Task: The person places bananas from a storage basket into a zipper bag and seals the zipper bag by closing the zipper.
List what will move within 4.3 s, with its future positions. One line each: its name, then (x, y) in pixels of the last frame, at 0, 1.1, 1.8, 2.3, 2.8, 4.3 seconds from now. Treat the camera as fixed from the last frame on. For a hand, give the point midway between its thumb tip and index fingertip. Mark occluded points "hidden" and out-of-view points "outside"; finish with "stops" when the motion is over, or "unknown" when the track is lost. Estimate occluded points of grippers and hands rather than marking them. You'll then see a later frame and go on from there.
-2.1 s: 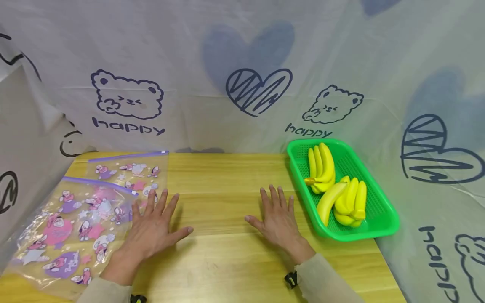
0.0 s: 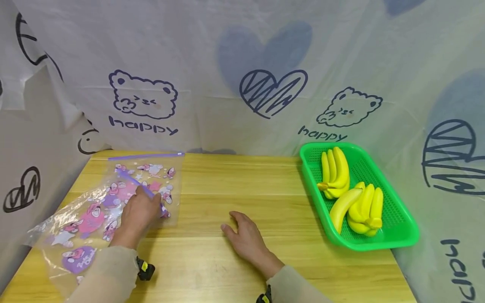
clear printed zipper bag: (92, 227) (109, 221) (169, 202) (194, 195) (203, 195) (234, 198)
clear printed zipper bag: (149, 183) (167, 190) (149, 193) stops
left hand: (152, 190) (168, 192) (209, 192) (222, 192) (227, 194) (223, 189)
right hand: (226, 215) (227, 214) (228, 201) (233, 198) (241, 204) (268, 206)

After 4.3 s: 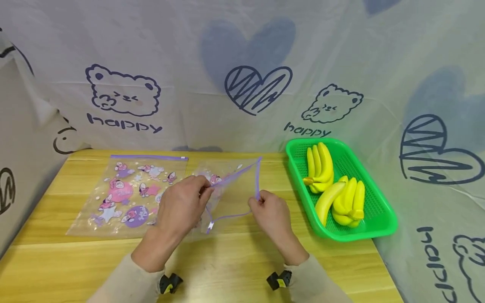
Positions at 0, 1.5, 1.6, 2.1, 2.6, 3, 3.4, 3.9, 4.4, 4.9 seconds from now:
clear printed zipper bag: (220, 195) (217, 204) (217, 206) (217, 208) (217, 203) (217, 203) (216, 201) stops
yellow banana bunch: (349, 202) (349, 202) (349, 202) (349, 202) (349, 202) (349, 202) (349, 202) (349, 202) (349, 202) (353, 193)
left hand: (209, 187) (197, 199) (198, 199) (204, 201) (202, 194) (203, 194) (202, 194) stops
right hand: (255, 202) (247, 190) (248, 191) (250, 189) (246, 187) (245, 189) (258, 192) (297, 192) (324, 192) (339, 201)

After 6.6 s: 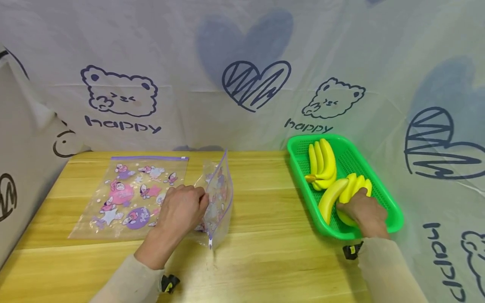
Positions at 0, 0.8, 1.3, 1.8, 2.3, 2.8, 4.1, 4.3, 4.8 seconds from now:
yellow banana bunch: (354, 194) (353, 193) (356, 198) (365, 208) (354, 206) (341, 191) (257, 189) (252, 194) (240, 201)
right hand: (346, 197) (342, 201) (337, 206) (329, 194) (337, 201) (333, 192) (256, 191) (250, 197) (238, 204)

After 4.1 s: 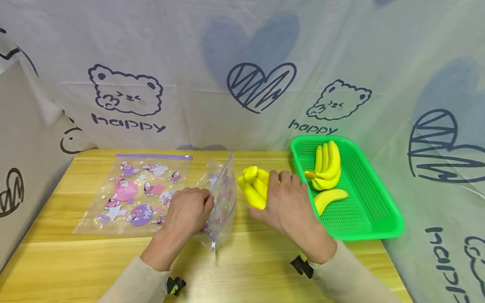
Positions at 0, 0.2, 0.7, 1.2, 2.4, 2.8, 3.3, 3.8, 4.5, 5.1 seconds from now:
clear printed zipper bag: (217, 200) (218, 201) (213, 192) (214, 187) (217, 188) (217, 188) (222, 191) (229, 202) stops
yellow banana bunch: (259, 189) (253, 193) (240, 199) (244, 201) (250, 199) (248, 198) (246, 202) (241, 208) (238, 209) (235, 207)
left hand: (207, 200) (210, 200) (214, 196) (219, 192) (230, 206) (229, 202) (232, 201) (228, 206) (219, 205) (215, 200)
right hand: (259, 191) (252, 197) (240, 204) (244, 204) (244, 193) (237, 190) (235, 189) (240, 202) (233, 194) (231, 195)

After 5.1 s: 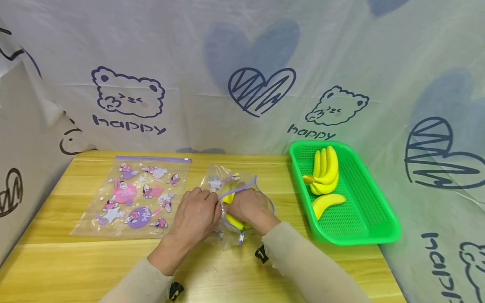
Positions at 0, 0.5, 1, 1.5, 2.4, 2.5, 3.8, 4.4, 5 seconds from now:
clear printed zipper bag: (229, 206) (229, 206) (228, 206) (228, 207) (229, 206) (229, 206) (223, 214) (218, 210) (232, 215)
yellow banana bunch: (234, 210) (232, 208) (231, 207) (231, 208) (235, 207) (235, 207) (224, 213) (210, 210) (228, 215)
left hand: (214, 202) (211, 196) (211, 196) (210, 197) (207, 197) (207, 198) (217, 192) (244, 212) (229, 202)
right hand: (230, 198) (230, 198) (230, 202) (233, 192) (260, 204) (261, 205) (238, 197) (236, 207) (231, 203)

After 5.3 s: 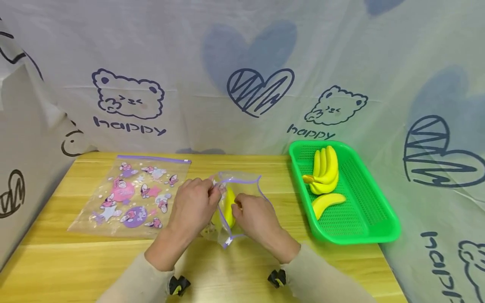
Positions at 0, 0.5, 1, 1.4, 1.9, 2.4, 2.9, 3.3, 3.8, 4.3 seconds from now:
clear printed zipper bag: (227, 210) (231, 206) (230, 201) stops
left hand: (214, 192) (203, 189) stops
right hand: (233, 202) (262, 194) (257, 176) (258, 180) (272, 176) (303, 186) (321, 198) (313, 203) (313, 205) (317, 207)

